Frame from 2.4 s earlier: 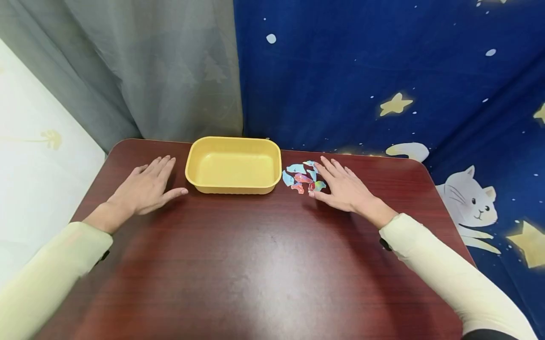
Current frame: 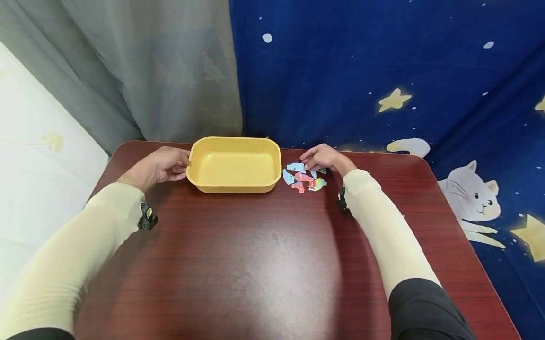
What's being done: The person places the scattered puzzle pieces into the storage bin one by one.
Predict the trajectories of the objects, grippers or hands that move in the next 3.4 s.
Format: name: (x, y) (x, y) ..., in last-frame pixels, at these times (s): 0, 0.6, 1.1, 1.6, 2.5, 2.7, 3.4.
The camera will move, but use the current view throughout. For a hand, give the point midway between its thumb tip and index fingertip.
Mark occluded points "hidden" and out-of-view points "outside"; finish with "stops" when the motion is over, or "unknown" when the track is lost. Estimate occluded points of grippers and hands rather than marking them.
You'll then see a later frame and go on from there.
light blue puzzle piece: (295, 167) (295, 168) (295, 167) (302, 160) (304, 147) (297, 142) (269, 138)
right hand: (298, 164) (296, 166) (296, 166) (300, 158) (299, 141) (294, 137) (268, 134)

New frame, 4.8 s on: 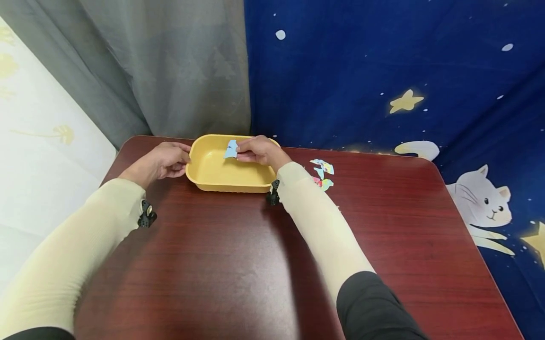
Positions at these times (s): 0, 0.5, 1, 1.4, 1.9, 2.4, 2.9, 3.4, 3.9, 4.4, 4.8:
light blue puzzle piece: (232, 149) (219, 154) (212, 155) (213, 158) stops
right hand: (230, 147) (218, 150) (211, 151) (211, 156) (218, 153) (225, 150) (238, 146) (255, 147) (283, 153) (301, 167) (308, 175)

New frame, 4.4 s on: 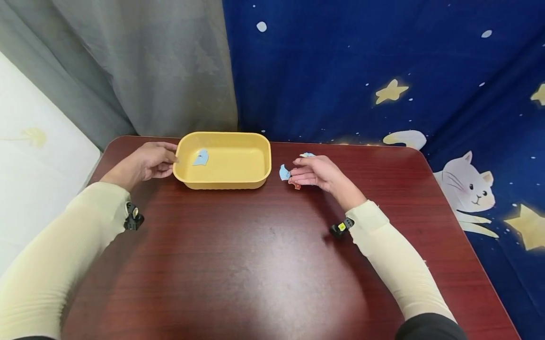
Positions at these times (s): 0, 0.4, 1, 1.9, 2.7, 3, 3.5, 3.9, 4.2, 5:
green and red puzzle piece: (314, 178) (314, 178) (314, 178) (311, 178) (312, 179) (312, 180) (314, 179) (318, 178) (318, 176) (308, 165)
right hand: (290, 162) (298, 170) (312, 174) (309, 179) (310, 182) (310, 184) (309, 179) (310, 173) (311, 171) (307, 159)

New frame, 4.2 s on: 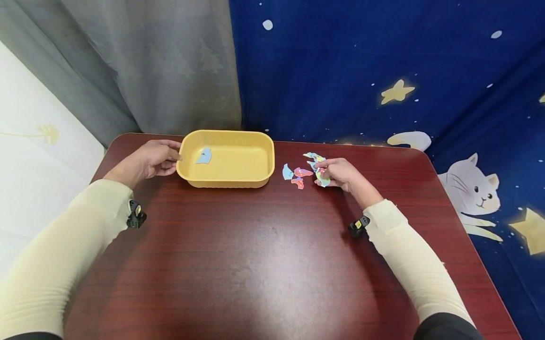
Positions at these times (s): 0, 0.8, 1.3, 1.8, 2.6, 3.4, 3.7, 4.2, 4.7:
green and red puzzle piece: (322, 177) (312, 165) (310, 161) (304, 154) (278, 143) (253, 143) (246, 142) (230, 145) (225, 149)
right hand: (314, 172) (311, 159) (307, 156) (300, 150) (278, 144) (252, 143) (245, 143) (231, 145) (225, 149)

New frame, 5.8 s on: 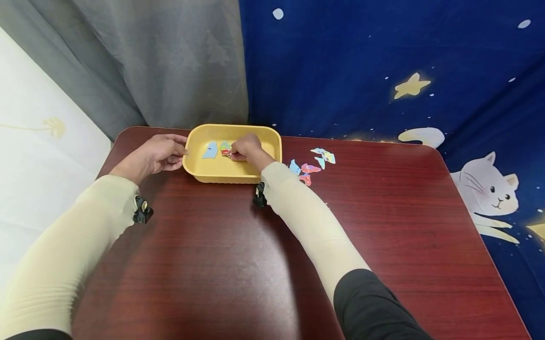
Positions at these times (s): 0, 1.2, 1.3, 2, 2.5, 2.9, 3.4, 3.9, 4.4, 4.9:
right hand: (226, 149) (231, 150) (231, 149) (241, 133) (257, 124) (274, 123) (298, 123) (316, 129) (325, 142) (326, 152)

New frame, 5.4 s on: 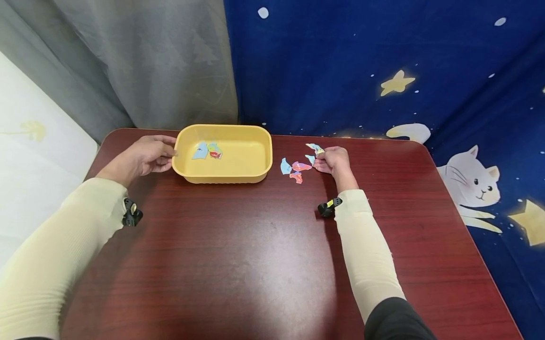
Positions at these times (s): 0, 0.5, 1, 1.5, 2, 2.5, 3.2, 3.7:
blue and yellow puzzle piece: (317, 149) (323, 145) (325, 148) (324, 142) (320, 137) (309, 130) (288, 122) (271, 121)
right hand: (316, 153) (317, 152) (315, 152) (315, 147) (312, 141) (306, 129) (286, 122) (272, 121)

